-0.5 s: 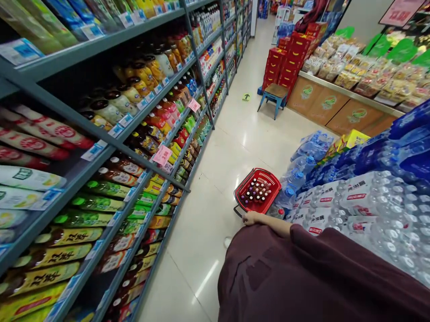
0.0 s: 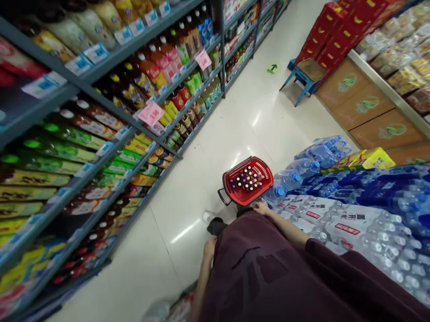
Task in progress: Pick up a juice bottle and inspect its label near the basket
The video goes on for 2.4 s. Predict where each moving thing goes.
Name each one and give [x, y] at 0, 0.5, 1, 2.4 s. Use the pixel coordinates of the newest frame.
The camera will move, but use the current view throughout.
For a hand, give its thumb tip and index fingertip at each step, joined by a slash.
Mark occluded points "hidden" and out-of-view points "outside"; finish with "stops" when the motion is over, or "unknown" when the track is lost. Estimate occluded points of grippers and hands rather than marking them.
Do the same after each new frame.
left hand: [226, 239]/[223, 238] [242, 235]/[244, 234] [229, 216]/[230, 214] [221, 215]/[222, 215]
right hand: [251, 208]/[254, 209] [259, 198]/[258, 200] [239, 189]/[239, 185] [235, 189]/[237, 188]

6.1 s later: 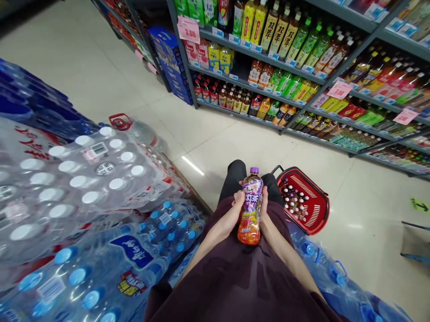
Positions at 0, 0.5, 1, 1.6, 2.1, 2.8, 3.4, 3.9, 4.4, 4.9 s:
purple-capped iced tea bottle: hidden hidden [250, 206] [259, 200] [264, 188] [271, 197] [272, 195] stops

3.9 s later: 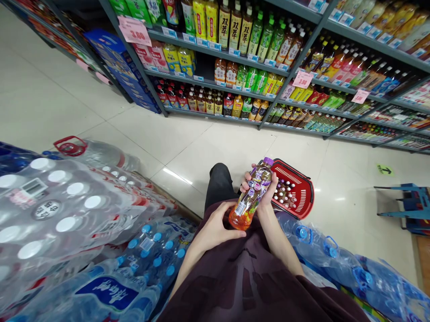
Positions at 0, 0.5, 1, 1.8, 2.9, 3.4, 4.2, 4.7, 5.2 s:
left hand: [246, 235]/[241, 205] [245, 235]/[240, 204] [245, 234]/[241, 204] [243, 229]/[236, 203] [245, 230]/[247, 213] [246, 232]/[248, 212] [247, 233]/[243, 203] [242, 224]/[234, 198] [239, 228]/[235, 198]

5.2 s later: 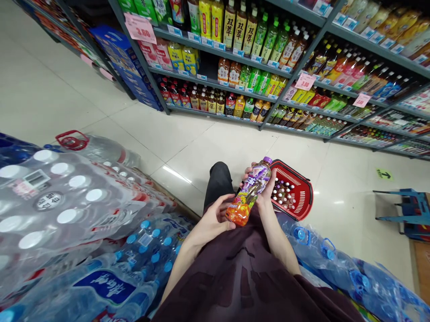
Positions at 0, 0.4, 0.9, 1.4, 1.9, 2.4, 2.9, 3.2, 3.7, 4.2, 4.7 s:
purple-capped iced tea bottle: [249, 192] [253, 193] [253, 191] [245, 190] [242, 192] [240, 193] [240, 197] [242, 200] [238, 207] stops
left hand: [238, 225]/[235, 196] [238, 222]/[239, 199] [238, 215]/[240, 195] [235, 205]/[232, 195] [239, 215]/[231, 198] [238, 208]/[234, 203] [226, 200]/[235, 219] [226, 201]/[238, 225] [238, 207]/[240, 205] [236, 207]/[238, 204] [234, 218]/[237, 201]
right hand: [272, 165]/[255, 165] [269, 165]/[256, 161] [273, 166]/[263, 163] [265, 168]/[254, 166] [259, 169]/[253, 169] [256, 167]/[251, 167] [258, 168]/[254, 169] [262, 169]/[259, 171] [241, 175]/[240, 177] stops

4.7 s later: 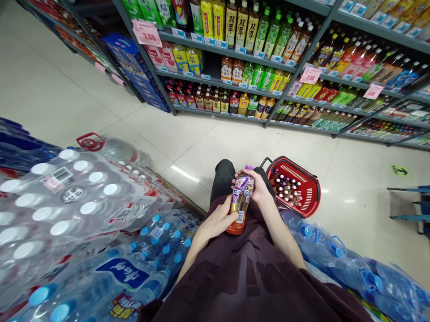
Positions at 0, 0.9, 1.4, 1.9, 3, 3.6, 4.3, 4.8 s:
purple-capped iced tea bottle: [241, 201] [238, 202] [236, 201] [231, 201] [217, 203] [229, 200] [242, 200] hidden
left hand: [238, 211]/[241, 196] [238, 199]/[238, 197] [234, 194]/[239, 196] [224, 188]/[239, 207] [211, 191]/[232, 205] [219, 187]/[238, 207] [230, 191]/[241, 195] [231, 192]/[239, 199]
right hand: [242, 170]/[242, 172] [239, 171]/[238, 174] [245, 169]/[237, 172] [241, 172]/[232, 168] [237, 179]/[231, 170] [236, 178]/[230, 168] [249, 167]/[237, 170] unknown

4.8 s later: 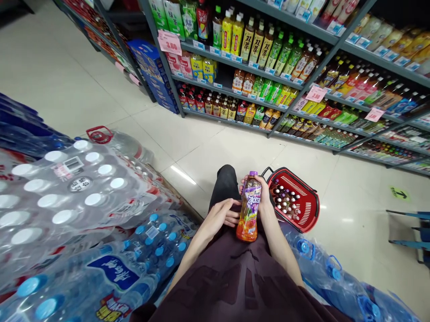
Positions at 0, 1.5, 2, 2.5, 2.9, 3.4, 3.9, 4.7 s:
purple-capped iced tea bottle: hidden [253, 209] [243, 206] [243, 206] [241, 206] [239, 206] [237, 206] [239, 211]
left hand: [236, 197]/[241, 205] [241, 202]/[243, 205] [239, 202]/[241, 204] [246, 212]/[243, 200] [246, 210]/[240, 204] [246, 213]/[240, 199] [243, 208]/[236, 193] [238, 213]/[238, 190]

